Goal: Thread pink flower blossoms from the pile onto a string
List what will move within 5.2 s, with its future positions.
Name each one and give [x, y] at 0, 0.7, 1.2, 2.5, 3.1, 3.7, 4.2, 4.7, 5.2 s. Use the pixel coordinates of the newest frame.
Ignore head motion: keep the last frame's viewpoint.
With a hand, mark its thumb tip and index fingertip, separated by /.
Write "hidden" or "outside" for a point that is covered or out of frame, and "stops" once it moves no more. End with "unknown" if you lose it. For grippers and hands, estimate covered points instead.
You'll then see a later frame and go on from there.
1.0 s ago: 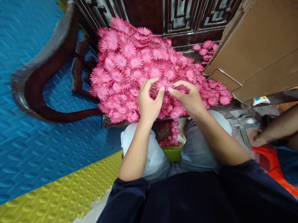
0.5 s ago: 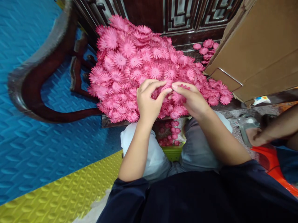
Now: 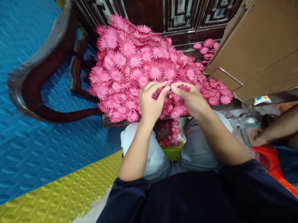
left hand: [169, 88]/[169, 84] [168, 86]/[169, 85] [169, 88]/[168, 84] [169, 87]/[169, 84] [170, 88]/[170, 90] [170, 89]/[169, 90] [171, 92]/[170, 94] [170, 91]/[169, 96] [168, 90]/[168, 96]

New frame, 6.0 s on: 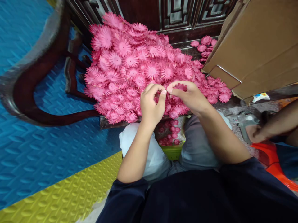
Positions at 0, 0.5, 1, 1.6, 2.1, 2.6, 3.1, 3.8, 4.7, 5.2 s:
pink flower blossom: [167, 92] [167, 92] [167, 92] [168, 92] [168, 91] [167, 89] [167, 86] stops
left hand: [168, 89]/[167, 95] [168, 87]/[166, 95] [166, 90]/[167, 93] [166, 92]/[167, 92] [167, 91]/[167, 93] [162, 89]/[162, 92] [157, 81]/[155, 89] [167, 81]/[162, 84] [173, 88]/[170, 85] [163, 85]/[163, 90]
right hand: [167, 90]/[168, 92] [170, 89]/[169, 92] [170, 90]/[169, 92] [171, 90]/[172, 94] [170, 88]/[170, 91] [170, 86]/[171, 89] [176, 77]/[176, 84] [169, 84]/[171, 88] [173, 80]/[175, 85] [175, 81]/[175, 85]

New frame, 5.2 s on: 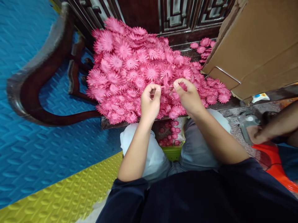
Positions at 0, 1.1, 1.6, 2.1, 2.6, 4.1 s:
pink flower blossom: [168, 87] [178, 85] [172, 92] [169, 94] [169, 97] [169, 97]
pink flower blossom: hidden [151, 88] [162, 82] [163, 85] [168, 83] [169, 85]
left hand: [161, 86]/[162, 91] [149, 83]/[149, 89] [157, 85]/[155, 88] [160, 84]/[157, 90] [164, 87]/[164, 89] [165, 88]/[167, 87]
right hand: [173, 82]/[173, 86] [183, 80]/[183, 82] [176, 87]/[175, 86] [175, 89]/[169, 85] [169, 92]/[169, 88] [167, 92]/[169, 89]

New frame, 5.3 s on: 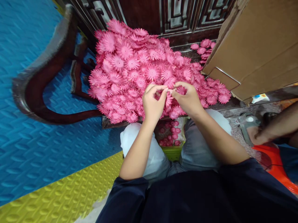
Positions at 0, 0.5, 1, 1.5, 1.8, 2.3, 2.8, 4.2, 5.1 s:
pink flower blossom: [169, 94] [171, 93] [167, 96] [168, 92] [167, 88] [171, 91] [171, 88] [172, 91] [167, 89]
left hand: [167, 89]/[168, 89] [120, 76]/[121, 75] [163, 84]/[162, 89] unknown
right hand: [169, 91]/[172, 90] [175, 87]/[178, 86] [171, 92]/[171, 89] [173, 87]/[172, 85] [173, 87]/[173, 85] [173, 87]/[172, 86] [173, 88]/[174, 82] [171, 90]/[174, 84] [167, 89]/[171, 86]

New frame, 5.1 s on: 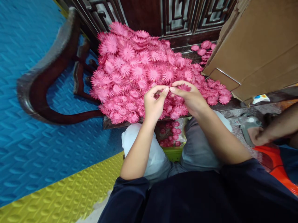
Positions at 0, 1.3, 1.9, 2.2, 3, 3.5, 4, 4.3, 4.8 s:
pink flower blossom: [169, 90] [169, 89] [169, 89] [169, 89] [168, 89] [169, 90] [167, 89] [167, 91] [161, 91]
left hand: [169, 87]/[170, 89] [169, 88]/[170, 89] [169, 88]/[170, 89] [169, 88]/[170, 89] [168, 88]/[169, 89] [170, 88]/[170, 90] [166, 87]/[167, 91] [166, 88]/[168, 93] [143, 82]/[147, 88]

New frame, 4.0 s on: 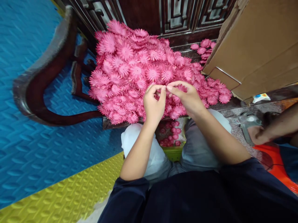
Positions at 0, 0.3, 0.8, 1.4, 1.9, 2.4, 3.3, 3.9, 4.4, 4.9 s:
pink flower blossom: [166, 89] [167, 90] [161, 91] [179, 74] [165, 86] [169, 86] stops
pink flower blossom: hidden hidden [151, 87] [99, 80] hidden hidden hidden hidden hidden hidden
left hand: [165, 87]/[167, 91] [166, 88]/[167, 92] [141, 82]/[146, 88] [94, 86]/[107, 88] [153, 82]/[148, 76] [169, 87]/[168, 86] [167, 87]/[167, 88] stops
right hand: [167, 88]/[168, 87] [166, 90]/[169, 89] [166, 91]/[169, 90] [182, 75]/[185, 76] [172, 85]/[174, 83] [170, 87]/[173, 84] [169, 86]/[173, 81] [169, 88]/[171, 83] stops

